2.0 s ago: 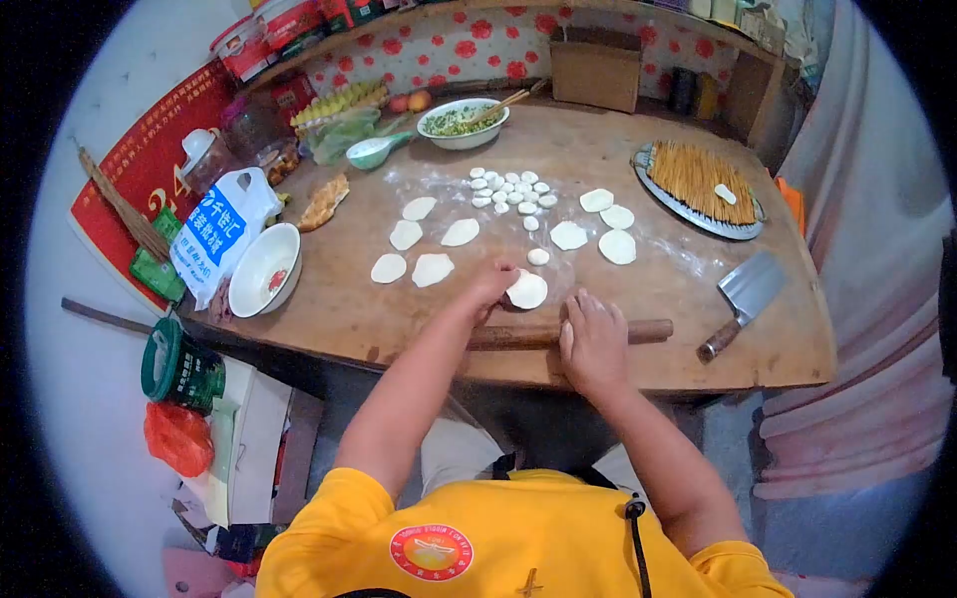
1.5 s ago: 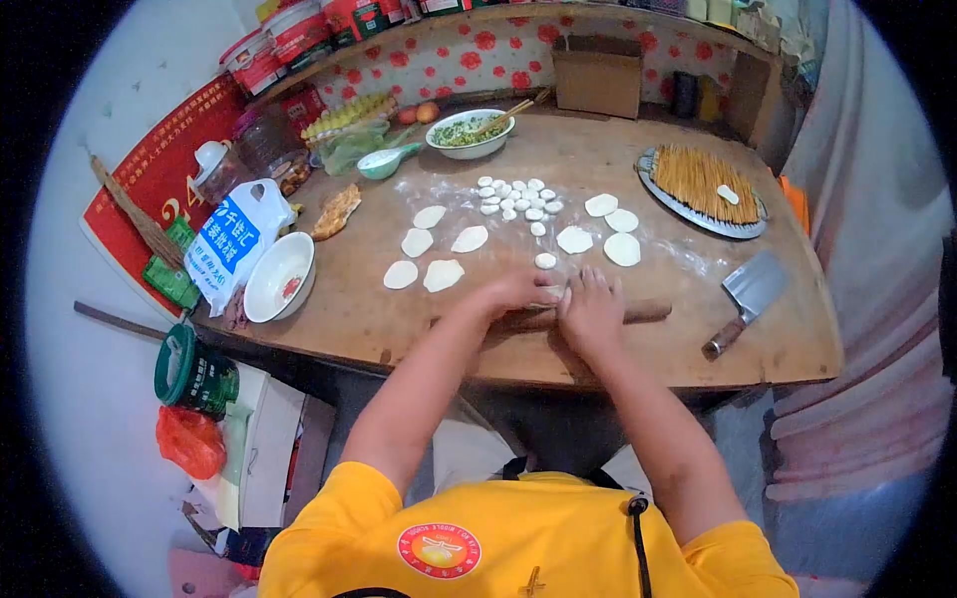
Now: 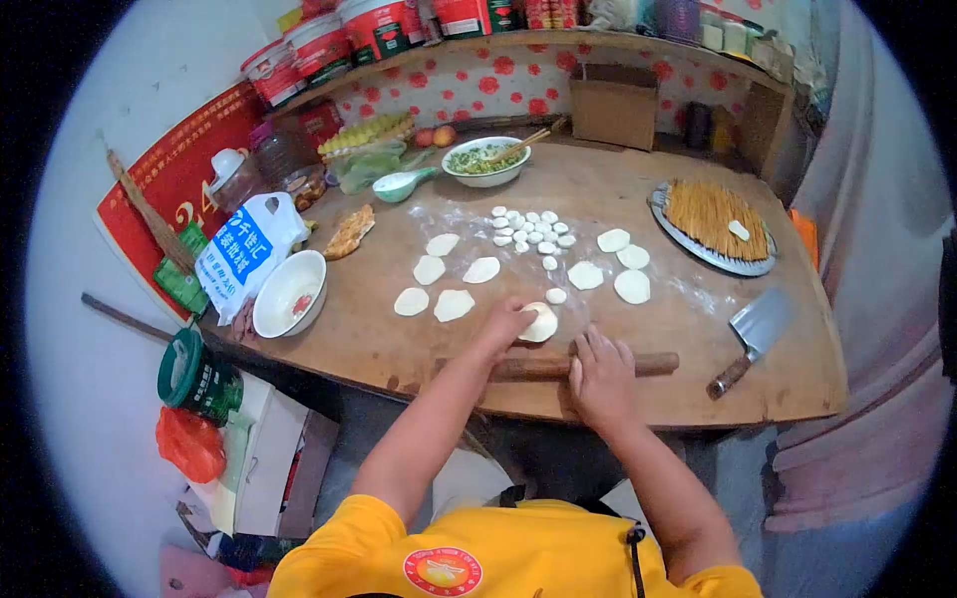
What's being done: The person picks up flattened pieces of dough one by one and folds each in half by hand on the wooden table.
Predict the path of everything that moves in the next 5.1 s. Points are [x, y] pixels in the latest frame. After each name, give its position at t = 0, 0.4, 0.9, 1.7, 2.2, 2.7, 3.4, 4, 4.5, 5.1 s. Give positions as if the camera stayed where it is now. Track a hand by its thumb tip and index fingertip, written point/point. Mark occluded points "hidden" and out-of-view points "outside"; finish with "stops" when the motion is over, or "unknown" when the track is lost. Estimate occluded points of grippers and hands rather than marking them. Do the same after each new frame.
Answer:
wooden rolling pin: [556, 368] [552, 368] [558, 367] [570, 358] [570, 331] [569, 356] [564, 362] [556, 371] [553, 349] [553, 343]
white dough piece: [538, 321] [421, 268] [389, 273] stops
white dough piece: [556, 296] [556, 296] [556, 296] [556, 296] [556, 296] [570, 337] [571, 346] [557, 355] [547, 339] [536, 331]
left hand: [537, 314]/[540, 309] [420, 258]/[422, 254] [507, 283]/[513, 275] [533, 345]/[529, 315] [542, 306]/[532, 275] [568, 326]/[566, 322] [569, 346]/[564, 343] [568, 354]/[566, 348] [551, 336]/[553, 329] [545, 332]/[551, 327]
right hand: [576, 357]/[583, 334] [575, 362]/[581, 336] [577, 361]/[583, 340] [588, 372]/[601, 348] [597, 309]/[605, 288] [600, 345]/[609, 322] [587, 337]/[596, 316] [584, 350]/[587, 328] [578, 324]/[583, 305] [574, 319]/[578, 304]

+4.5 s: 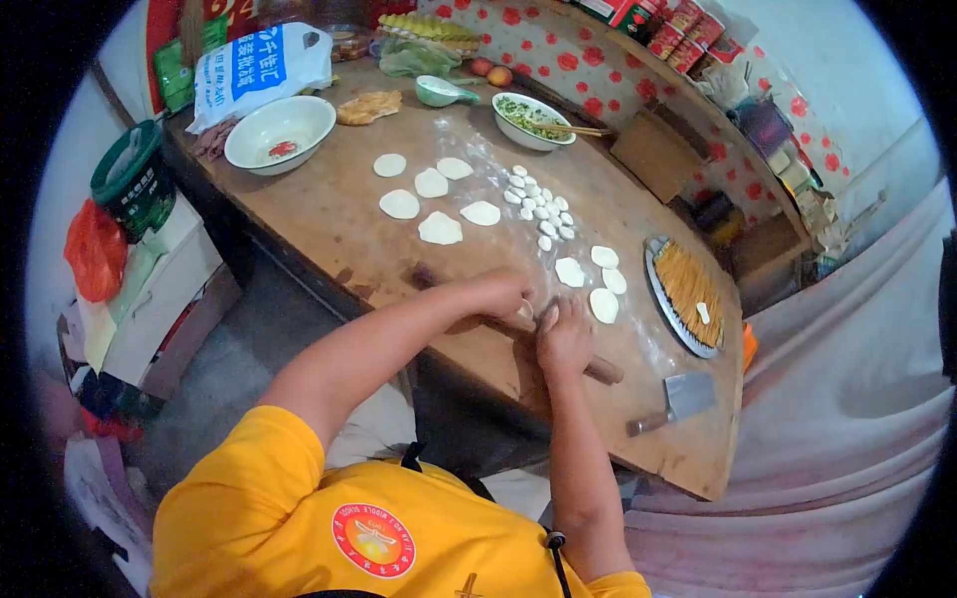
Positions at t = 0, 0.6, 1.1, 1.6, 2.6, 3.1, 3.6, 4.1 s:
wooden rolling pin: [516, 321] [518, 316] [503, 329] [514, 314] [518, 310] [517, 317] [514, 338] [524, 345]
white dough piece: [525, 311] [521, 299] [505, 291] [522, 307] [532, 297] [525, 303] [418, 229] [386, 224]
left hand: [518, 308]/[521, 303] [515, 302]/[521, 300] [507, 277]/[507, 270] [523, 301]/[522, 299] [528, 292]/[530, 293] [523, 303]/[526, 296] [421, 222]/[425, 216] [539, 244]/[554, 237]
right hand: [552, 312]/[563, 298] [550, 305]/[557, 293] [537, 335]/[548, 314] [544, 302]/[553, 289] [541, 299]/[555, 287] [540, 307]/[555, 290] [529, 348]/[539, 327] [530, 349]/[543, 332]

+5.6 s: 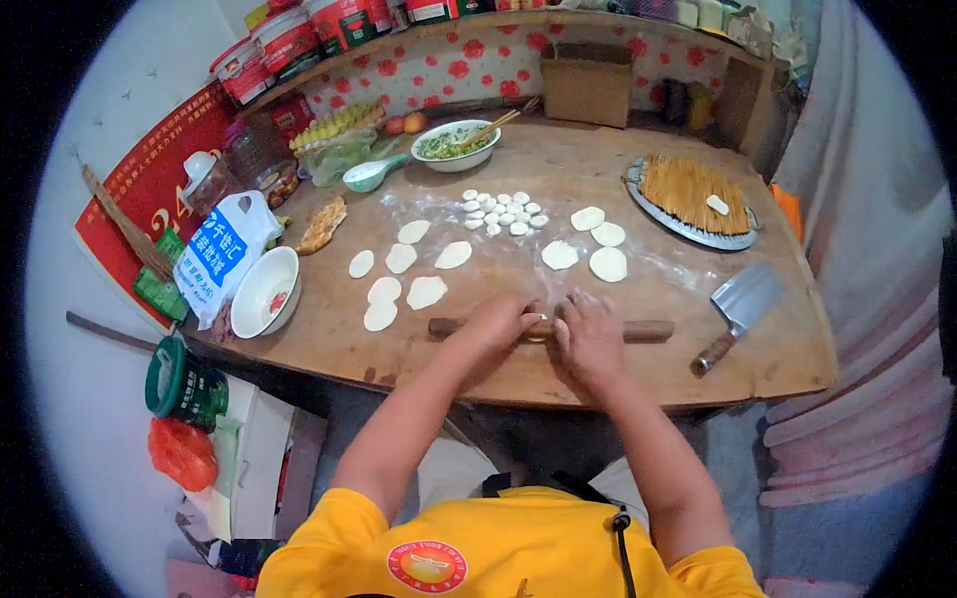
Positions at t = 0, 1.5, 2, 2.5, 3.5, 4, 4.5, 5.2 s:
wooden rolling pin: [550, 329] [544, 337] [540, 344] [537, 345] [531, 347] [532, 330] [530, 355] [537, 360]
white dough piece: [541, 320] [547, 321] [549, 325] [537, 324] [536, 329] [533, 317] [523, 326] [522, 324]
left hand: [529, 316]/[529, 303] [543, 321]/[538, 320] [541, 332]/[537, 328] [533, 326]/[541, 320] [529, 330]/[529, 325] [528, 318]/[534, 314] [513, 312]/[519, 311] [516, 310]/[515, 309]
right hand: [560, 324]/[567, 303] [555, 305]/[563, 284] [554, 322]/[560, 297] [552, 324]/[558, 299] [545, 330]/[551, 311] [542, 311]/[548, 290] [540, 344]/[546, 322] [539, 356]/[543, 328]

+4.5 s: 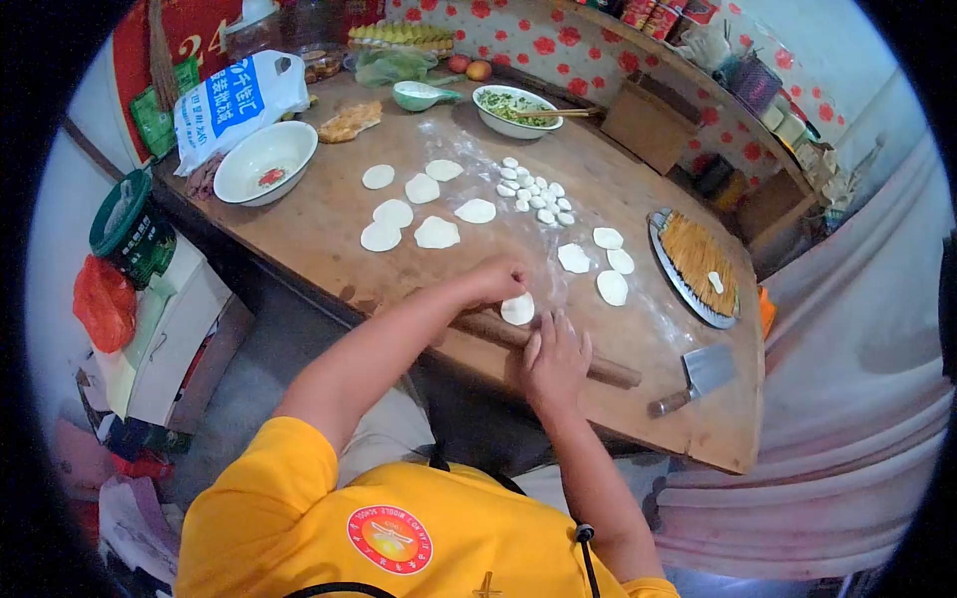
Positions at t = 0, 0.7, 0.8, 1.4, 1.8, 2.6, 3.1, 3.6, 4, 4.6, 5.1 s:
wooden rolling pin: [523, 339] [530, 347] [533, 349] [545, 353] [545, 354] [551, 328] [551, 327] [552, 343] [553, 380] [541, 341] [545, 352]
white dough piece: [517, 308] [517, 306] [510, 291] [492, 241] stops
white dough piece: [505, 190] [505, 190] [505, 190] [504, 192] [528, 212] [541, 332] [541, 332] [549, 331] [529, 326] [541, 327] [535, 331]
left hand: [515, 292]/[521, 293] [519, 291]/[517, 289] [512, 281]/[512, 280] [497, 185]/[496, 186] [529, 216]/[528, 207] [527, 284]/[529, 255] [523, 287]/[528, 255] [553, 325]/[557, 314] [534, 315]/[533, 307] [531, 329]/[529, 324] [533, 327]/[533, 321]
right hand: [538, 334]/[551, 316] [534, 345]/[548, 320] [533, 355]/[547, 330] [529, 358]/[548, 333] [532, 358]/[553, 334] [571, 315]/[579, 306] [583, 321]/[595, 304] [571, 341]/[589, 321] [565, 381]/[575, 368] [566, 306]/[578, 296] [567, 313]/[582, 300]

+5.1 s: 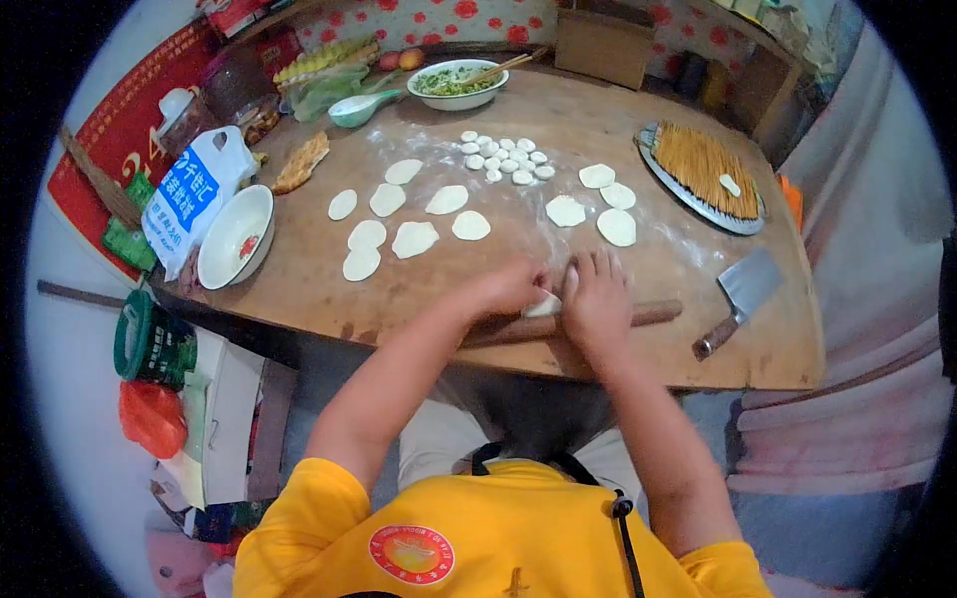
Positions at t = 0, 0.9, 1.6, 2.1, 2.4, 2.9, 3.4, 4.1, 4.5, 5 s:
wooden rolling pin: [561, 323] [544, 299] [545, 293] [545, 312] [544, 301] [543, 297] [544, 297] [543, 312] stops
white dough piece: [543, 305] [548, 303] [542, 293] [539, 286] [532, 275] [533, 290] [531, 270] [526, 279] [499, 237] [424, 175]
left hand: [540, 301]/[539, 294] [551, 282]/[548, 278] [547, 274]/[545, 270] [532, 276]/[541, 267] [532, 266]/[528, 265] [532, 276]/[531, 269] [525, 265]/[537, 264] [523, 268]/[523, 264] [501, 224]/[500, 219] [467, 158]/[460, 160]
right hand: [571, 275]/[584, 254] [566, 251]/[576, 237] [564, 257]/[575, 240] [560, 287]/[573, 263] [562, 279]/[573, 258] [561, 271]/[568, 248] [554, 275]/[567, 248] [551, 301]/[565, 269] stops

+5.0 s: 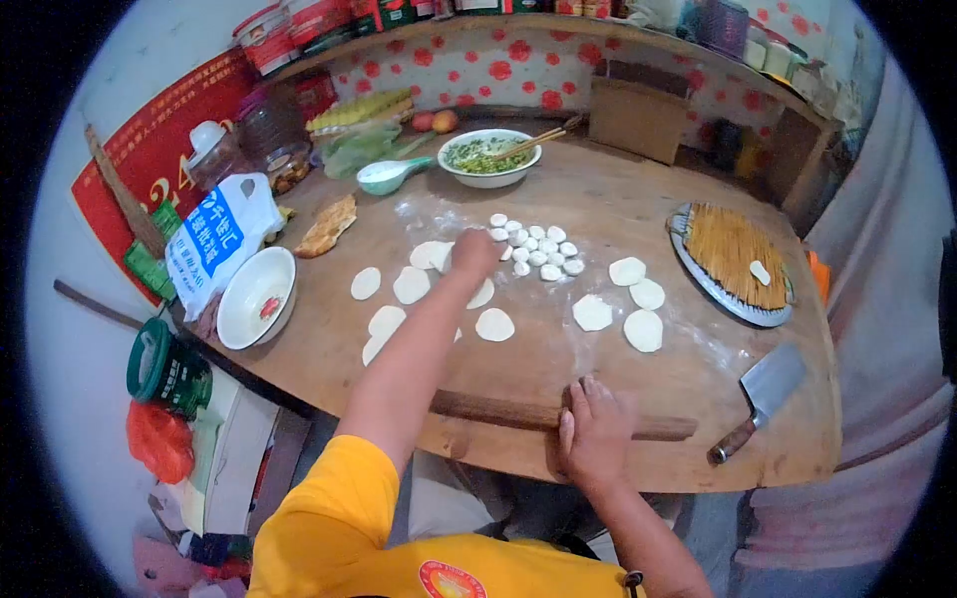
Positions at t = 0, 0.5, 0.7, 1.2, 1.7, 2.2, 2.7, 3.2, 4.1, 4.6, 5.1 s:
wooden rolling pin: [561, 417] [573, 425] [566, 433] [564, 400] [563, 421] [564, 450] [556, 433] [555, 415] [555, 424] [554, 409] [581, 437]
white dough piece: [502, 251] [560, 371] [563, 408] [558, 414] [564, 405] [547, 388] [570, 399] [557, 401] [558, 395] [554, 384] [529, 389]
left hand: [495, 243]/[489, 244] [559, 364]/[558, 358] [565, 406]/[566, 399] [536, 377]/[532, 341] [556, 409]/[552, 376] [551, 370]/[550, 371] [571, 405]/[575, 397] [565, 407]/[568, 400] [557, 402]/[559, 396] [553, 384]/[550, 379] [529, 372]/[539, 366]
right hand: [569, 414]/[583, 386] [567, 428]/[583, 406] [595, 457]/[611, 434] [592, 391]/[607, 372] [598, 410]/[609, 382] [593, 457]/[607, 429] [589, 411]/[604, 388] [588, 393]/[599, 369] [582, 405]/[594, 382] [580, 382]/[592, 353] [579, 419]/[592, 394]

